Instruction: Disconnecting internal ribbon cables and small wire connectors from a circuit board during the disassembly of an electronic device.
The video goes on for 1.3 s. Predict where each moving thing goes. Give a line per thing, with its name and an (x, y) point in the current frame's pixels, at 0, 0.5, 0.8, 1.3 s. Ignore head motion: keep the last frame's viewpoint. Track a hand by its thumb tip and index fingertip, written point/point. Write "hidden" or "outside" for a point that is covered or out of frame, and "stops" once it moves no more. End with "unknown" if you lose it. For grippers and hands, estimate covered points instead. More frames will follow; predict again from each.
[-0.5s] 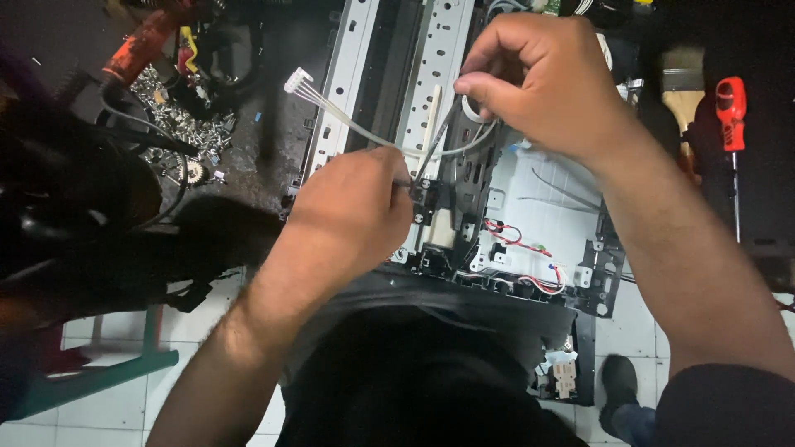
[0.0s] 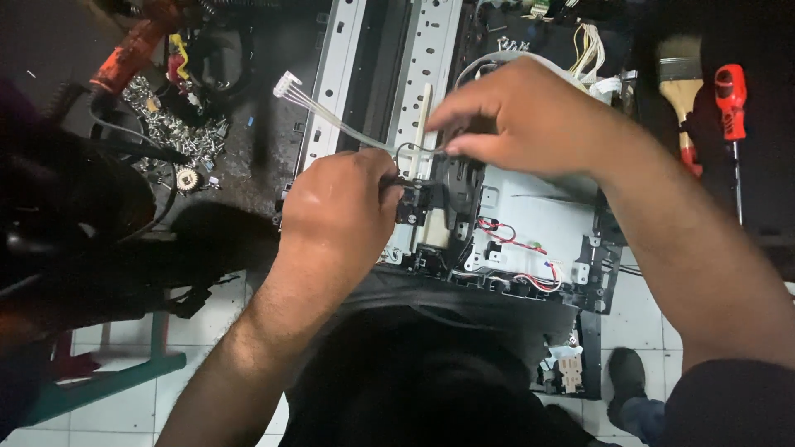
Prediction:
thin dark gray wire: (419, 148) (437, 157) (449, 167) (384, 130)
right hand: (446, 145)/(434, 132) (483, 141)/(488, 140) (504, 161)/(501, 163) (409, 137)/(403, 145)

